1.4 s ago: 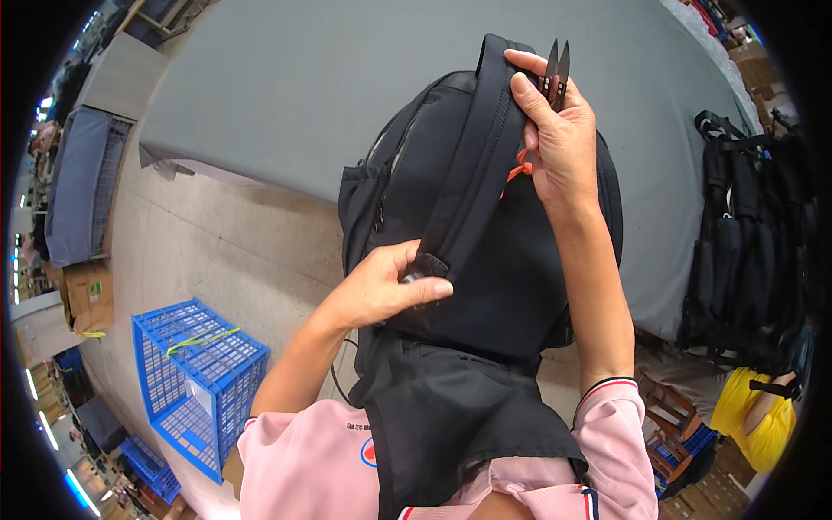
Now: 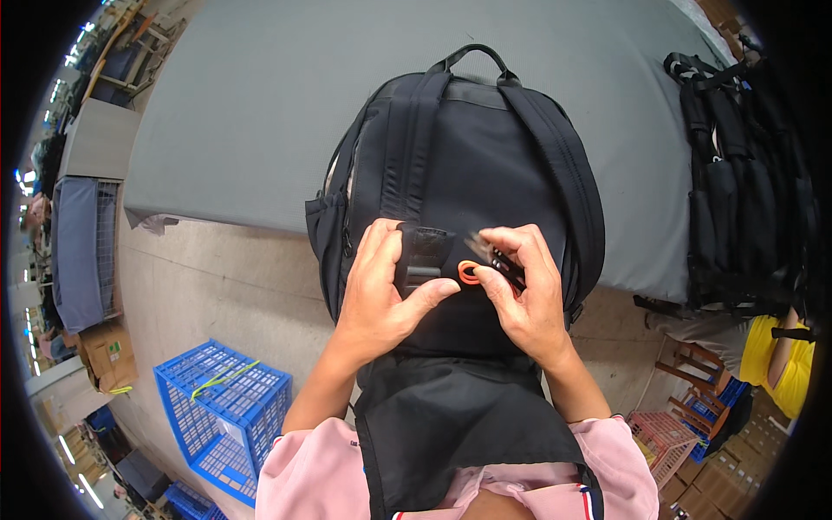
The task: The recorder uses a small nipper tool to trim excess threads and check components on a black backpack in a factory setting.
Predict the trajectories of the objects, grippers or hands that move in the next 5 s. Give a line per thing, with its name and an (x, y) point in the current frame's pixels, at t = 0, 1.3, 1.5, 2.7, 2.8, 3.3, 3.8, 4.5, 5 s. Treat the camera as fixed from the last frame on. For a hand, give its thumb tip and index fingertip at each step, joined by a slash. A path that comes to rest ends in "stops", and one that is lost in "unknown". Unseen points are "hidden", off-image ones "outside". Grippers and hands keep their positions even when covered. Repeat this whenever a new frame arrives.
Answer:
black backpack: (458, 208) (449, 207) (440, 216) (440, 209) (439, 209) (438, 216) (438, 214) (491, 207) (487, 210)
thread nippers with orange cord: (499, 261) (486, 275) (408, 244) (462, 252) (454, 253) (461, 258) (445, 260) (454, 251) (449, 283)
left hand: (456, 290)/(426, 246) (276, 250)/(274, 226) (303, 272)/(339, 275) (391, 276)/(394, 243) (401, 282)/(401, 247) (404, 293)/(402, 259) (403, 296)/(405, 261) (528, 145)/(529, 127) (537, 201)/(531, 186)
right hand: (477, 266)/(491, 232) (456, 269)/(446, 243) (392, 255)/(359, 218) (450, 266)/(448, 229) (449, 267)/(445, 234) (455, 263)/(450, 237) (443, 270)/(441, 247) (433, 260)/(439, 224) (454, 291)/(436, 271)

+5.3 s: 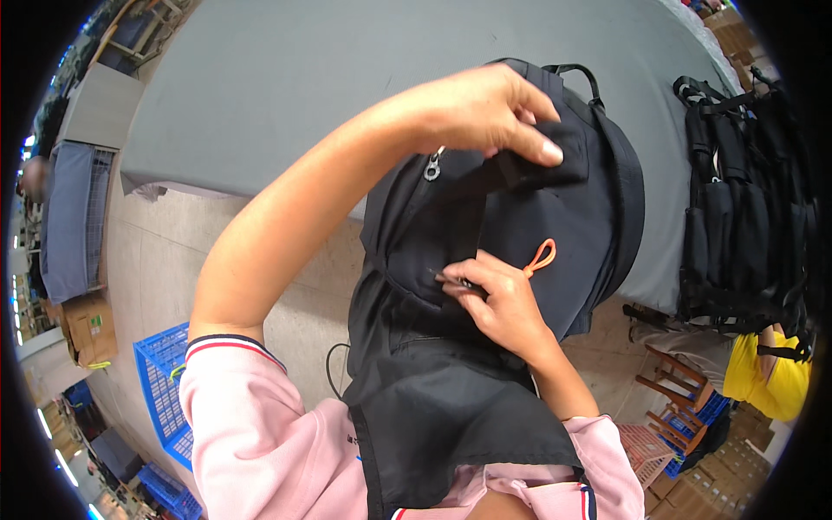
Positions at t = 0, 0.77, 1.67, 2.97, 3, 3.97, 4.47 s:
black backpack: (507, 201) (517, 201) (529, 199) stops
thread nippers with orange cord: (463, 283) (546, 192) (533, 269) (562, 281) (564, 282) (547, 276) (553, 280)
left hand: (559, 159)/(545, 136) (432, 221)/(432, 214) (495, 276)/(506, 249) (517, 257)/(515, 245) (516, 256)/(515, 244) (507, 262)/(507, 253) (506, 263)/(505, 256)
right hand: (458, 291)/(448, 275) (511, 191)/(496, 179) (527, 271)/(537, 250) (535, 281)/(566, 262) (538, 280)/(568, 261) (532, 280)/(550, 263) (537, 281)/(556, 267)

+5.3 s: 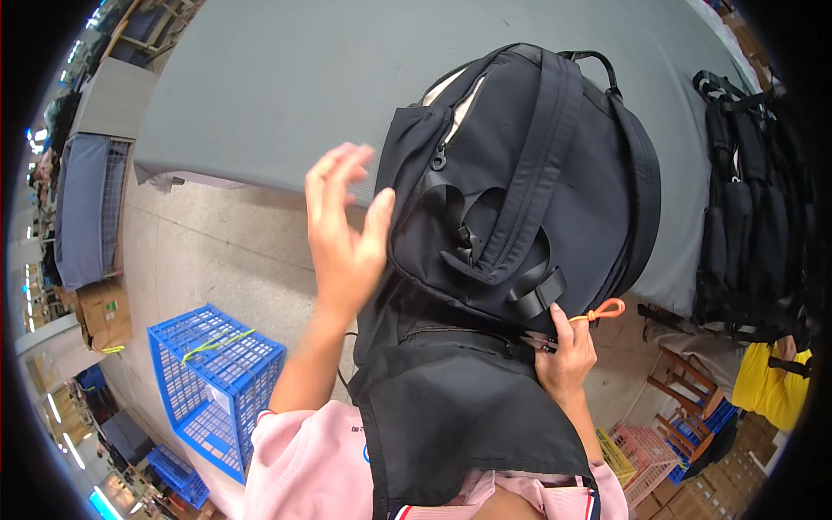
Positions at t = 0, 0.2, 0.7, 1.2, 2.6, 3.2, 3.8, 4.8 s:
black backpack: (523, 188) (521, 174) (526, 152) (537, 151) hidden (516, 168) stops
thread nippers with orange cord: (546, 344) (584, 330) (642, 269) (583, 308) (598, 275) (599, 277) (593, 275) (594, 267)
left hand: (395, 195)/(374, 153) (408, 217)/(384, 167) (506, 260)/(511, 225) (563, 239)/(548, 244) unknown
right hand: (546, 339)/(552, 304) (588, 311)/(586, 279) (626, 250)/(628, 230) (551, 278)/(575, 271) (611, 293)/(610, 277) (609, 289)/(608, 266) (610, 291)/(616, 285) (597, 281)/(606, 260)

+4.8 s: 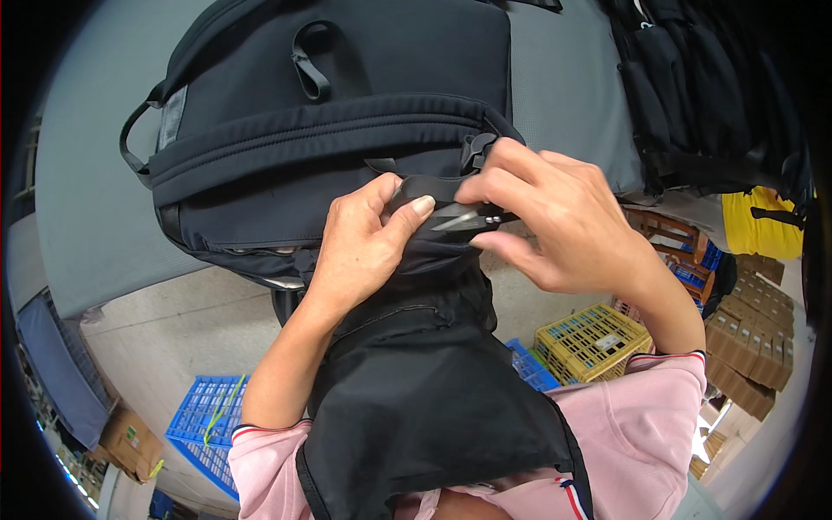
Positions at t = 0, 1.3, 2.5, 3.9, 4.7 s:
thread nippers with orange cord: (478, 217) (481, 230) (539, 230) (471, 236) (478, 233)
right hand: (492, 230)/(489, 204) (498, 232)/(495, 214) (520, 247)/(519, 222) (505, 244)/(493, 232) (507, 238)/(487, 222)

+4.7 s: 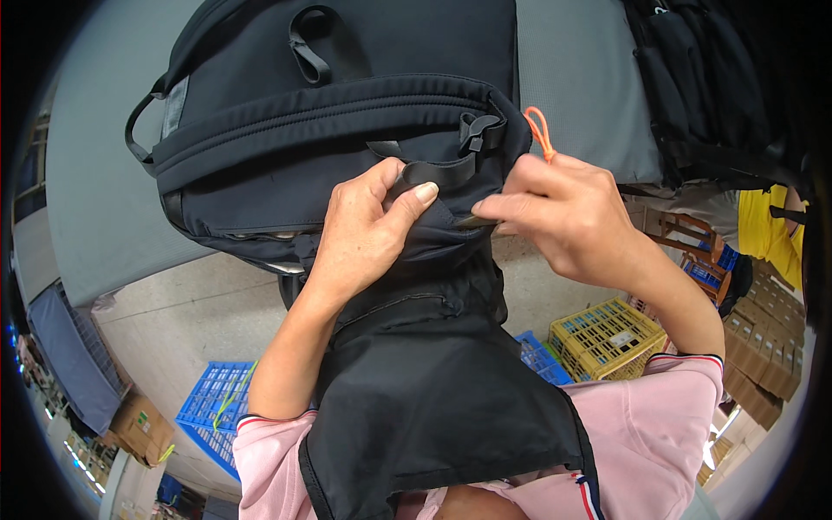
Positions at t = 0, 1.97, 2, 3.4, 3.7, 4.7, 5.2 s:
thread nippers with orange cord: (484, 220) (480, 223) (479, 220) (475, 246) (546, 231) (490, 227) (481, 224)
right hand: (514, 225)/(492, 207) (517, 227)/(497, 211) (515, 227)/(493, 209) (498, 236)/(481, 226) (505, 268)/(520, 249) (497, 248)/(479, 215) (513, 233)/(504, 217)

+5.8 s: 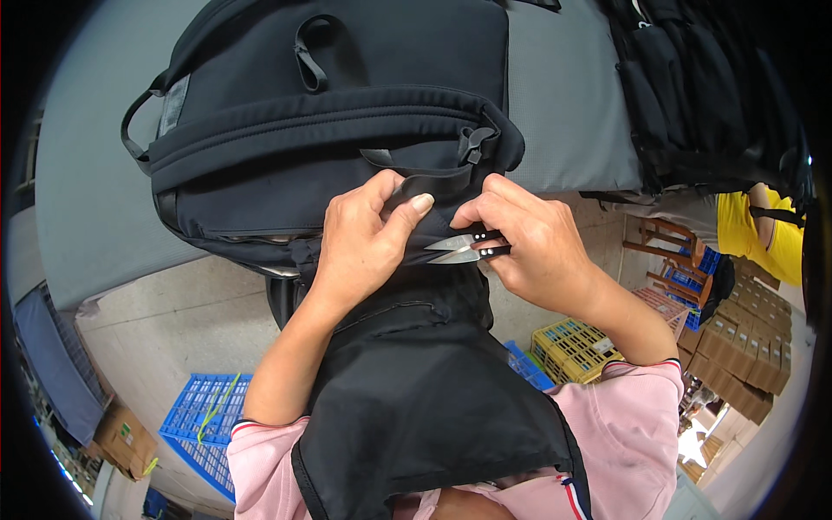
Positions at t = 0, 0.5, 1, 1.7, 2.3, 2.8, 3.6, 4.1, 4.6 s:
black backpack: (335, 127) (332, 128) (330, 121) (299, 149) (295, 149) (297, 159) (287, 159) (287, 159) (282, 164)
thread nippers with orange cord: (476, 246) (511, 224) (488, 229) (456, 232) (470, 203) (467, 213) (450, 288) (476, 272) (416, 276)
left hand: (423, 198)/(406, 204) (422, 203)/(405, 206) (422, 196)/(407, 200) (348, 253)/(325, 236) (309, 200)/(321, 201) (308, 196)/(315, 188) (332, 232)/(323, 202) (334, 226)/(325, 196) (369, 291)/(342, 250)
right hand: (492, 241)/(468, 224) (470, 254)/(485, 242) (502, 241)/(494, 208) (422, 228)/(426, 200) (439, 200)/(422, 186) (433, 212)/(418, 205) (418, 269)/(404, 260) (423, 277)/(425, 262) (393, 268)/(392, 254)

